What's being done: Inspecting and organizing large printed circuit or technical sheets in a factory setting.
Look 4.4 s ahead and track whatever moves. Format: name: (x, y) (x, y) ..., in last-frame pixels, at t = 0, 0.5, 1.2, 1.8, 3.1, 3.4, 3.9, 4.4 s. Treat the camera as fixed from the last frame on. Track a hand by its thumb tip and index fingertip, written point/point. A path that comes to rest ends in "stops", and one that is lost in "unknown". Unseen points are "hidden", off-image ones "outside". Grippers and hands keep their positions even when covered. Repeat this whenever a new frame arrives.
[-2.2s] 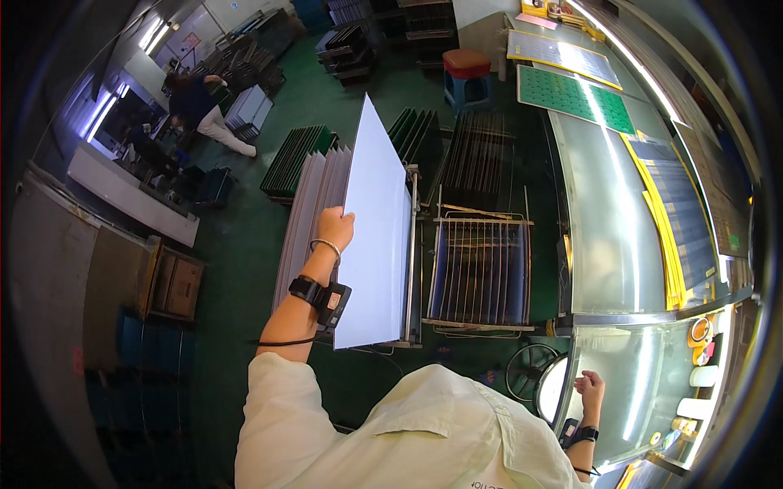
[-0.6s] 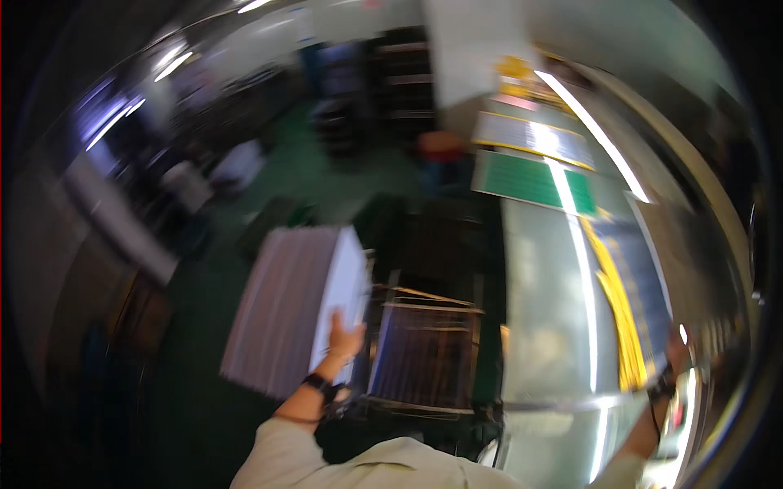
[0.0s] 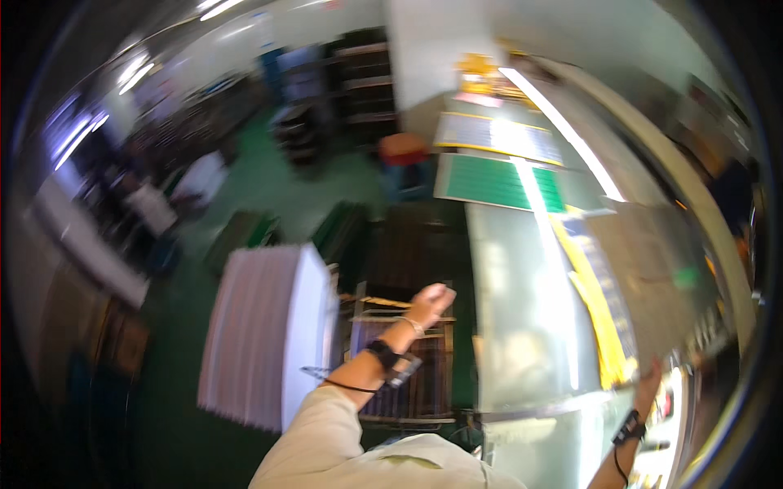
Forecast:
large panel with printed circuit film: (655, 281) (590, 328) (498, 340) (514, 315) (520, 307) stops
small copper-edged white panel: (648, 254) (604, 280) (483, 327) (508, 313) stops
small copper-edged white panel: hidden hidden hidden hidden (399, 336) (479, 371) (541, 474) (531, 482)
transparent film with dense dash pattern: (648, 254) (607, 279) (486, 325) (509, 306) (509, 306) (509, 306) hidden hidden
left hand: (443, 294)/(438, 287) (544, 212)/(537, 237) (442, 326)/(436, 327) (441, 316)/(437, 319) (369, 340)/(364, 358) (416, 393)/(415, 405) (469, 424)/(472, 432) (474, 443)/(472, 449)
right hand: (645, 367)/(651, 353) (599, 446)/(611, 422) (556, 410)/(557, 408) (511, 395)/(517, 376) (445, 413)/(416, 419) (488, 423)/(487, 407) outside outside

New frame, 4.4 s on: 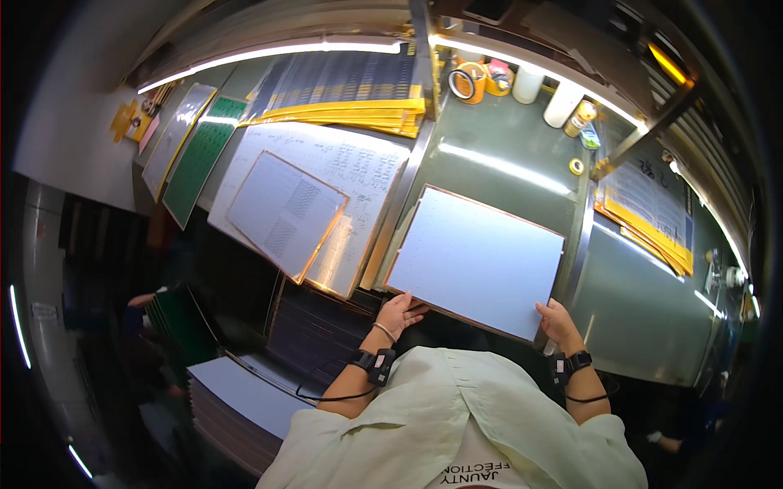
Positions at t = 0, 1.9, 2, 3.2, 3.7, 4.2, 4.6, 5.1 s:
small copper-edged white panel: (286, 214) (286, 214) (289, 221) (325, 204) (300, 222) stops
transparent film with dense dash pattern: hidden (272, 201) (281, 215) hidden (378, 242) (451, 271) (477, 262) (474, 262)
left hand: (406, 292)/(416, 295) (267, 249)/(284, 230) (263, 238)/(287, 219) (322, 244)/(330, 246) (290, 244)/(317, 245) (372, 247)/(383, 252) (417, 219)/(422, 217) (414, 219)/(417, 219)
right hand: (539, 304)/(533, 299) (317, 222)/(316, 217) (319, 256)/(299, 247) unknown

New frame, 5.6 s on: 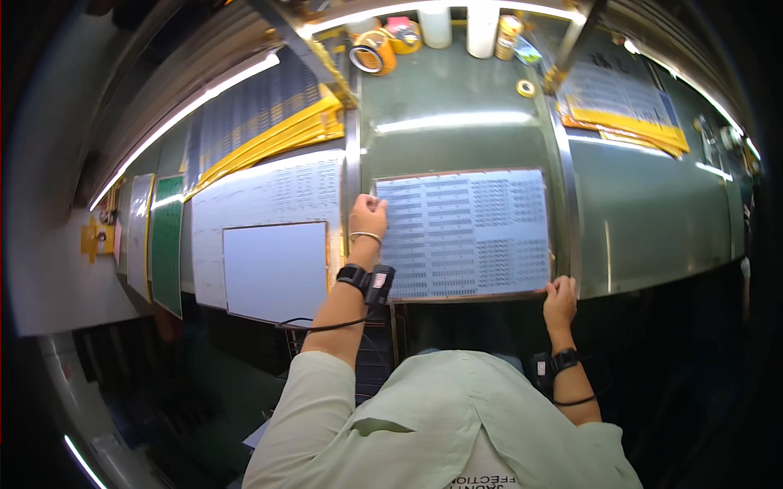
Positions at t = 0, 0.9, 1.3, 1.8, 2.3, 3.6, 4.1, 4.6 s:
small copper-edged white panel: (276, 273) (276, 273) (276, 273) (276, 273) (276, 273) (285, 267) (294, 275) (255, 298)
small copper-edged white panel: (462, 235) (462, 235) (462, 235) (462, 235) (462, 235) (483, 209) (446, 236) (446, 236)
transparent film with dense dash pattern: (462, 236) (468, 234) (465, 234) (466, 233) (462, 238) (481, 217) hidden hidden
left hand: (385, 203)/(378, 201) (388, 199)/(384, 182) (388, 199)/(382, 180) (402, 203)/(380, 181) (397, 225)/(371, 205) (320, 307)/(334, 316) (351, 316)/(366, 327) (260, 358)/(266, 316)
right hand: (551, 286)/(557, 289) (552, 284)/(560, 274) (541, 201)/(546, 176) (542, 198)/(545, 173) (537, 314)/(547, 284) (576, 158)/(571, 164) (396, 234)/(389, 244) (320, 298)/(292, 300)

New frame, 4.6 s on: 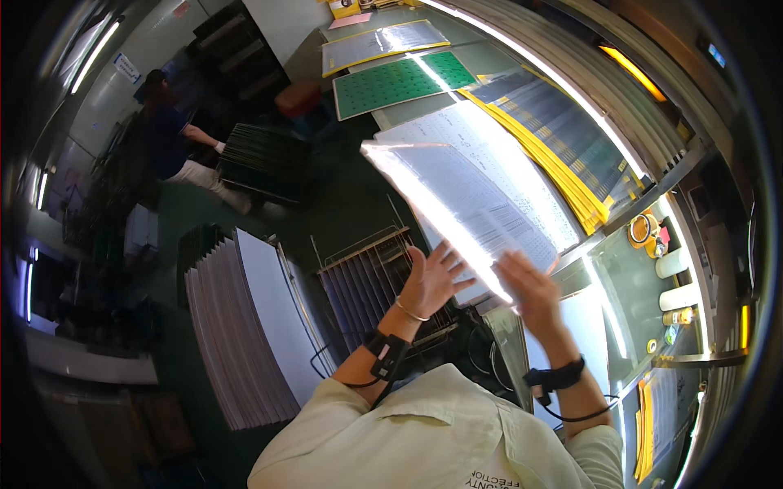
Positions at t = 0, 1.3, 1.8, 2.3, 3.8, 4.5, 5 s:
small copper-edged white panel: (462, 218) (447, 254) (322, 266) (379, 287) hidden hidden hidden
transparent film with line pattern: (471, 220) (449, 259) (639, 222) (572, 358) (561, 364) stops
left hand: (417, 246)/(458, 237) (417, 288)/(421, 281) (315, 296)/(313, 291) (387, 304)/(382, 306) (483, 328)/(474, 342) (511, 311)/(512, 308) (511, 309)/(510, 306)
right hand: (516, 288)/(507, 266) (450, 329)/(447, 325) (693, 306)/(694, 291) (584, 419)/(592, 406) (558, 443)/(562, 437) (524, 439)/(523, 443) (527, 436)/(526, 443)

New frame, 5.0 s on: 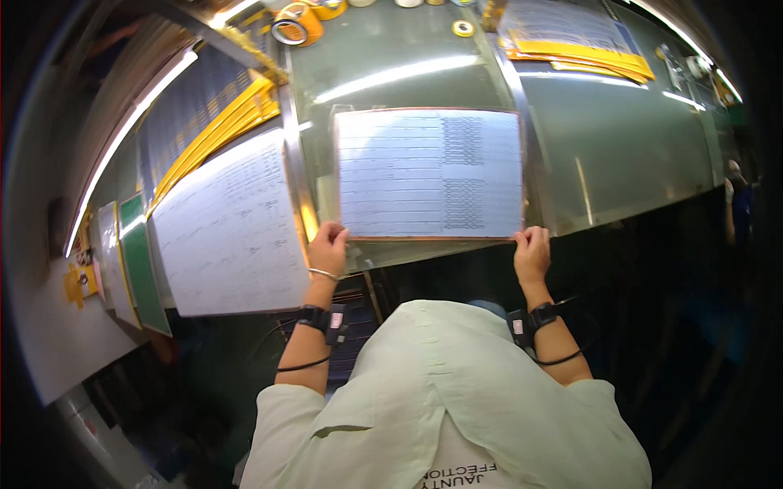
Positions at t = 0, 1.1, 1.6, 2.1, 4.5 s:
small copper-edged white panel: (429, 175) (429, 175) (429, 175) (432, 175) (123, 22)
transparent film with line pattern: (429, 177) (432, 180) (433, 180) (432, 176) (123, 22)
left hand: (345, 231)/(341, 233) (351, 237)/(340, 242) (348, 239)/(339, 223) (368, 178)/(352, 155) (318, 336)/(317, 335)

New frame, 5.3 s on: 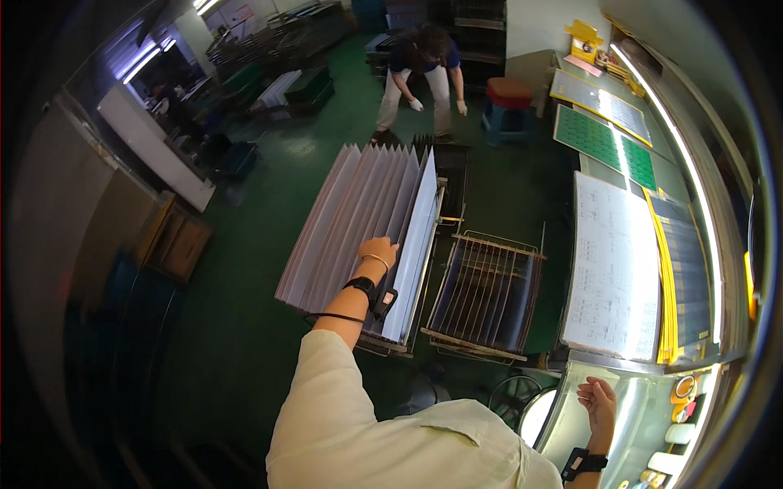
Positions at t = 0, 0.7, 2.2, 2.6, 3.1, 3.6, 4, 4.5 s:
large blank white panel: hidden (400, 234) (398, 194) (490, 103) (558, 134) (620, 314) (733, 325) (574, 463)
left hand: (396, 245)/(386, 247) (396, 209)/(392, 212) (402, 136)/(393, 138) (437, 55)/(409, 73) (410, 151)/(427, 150) (533, 231)/(549, 240) (674, 326)/(655, 343) outside
right hand: (599, 381)/(592, 378) (544, 371)/(538, 370) (493, 353)/(483, 354) (464, 260)/(431, 267) (583, 313)/(579, 294) (606, 453)/(608, 440) (599, 430)/(595, 419) outside

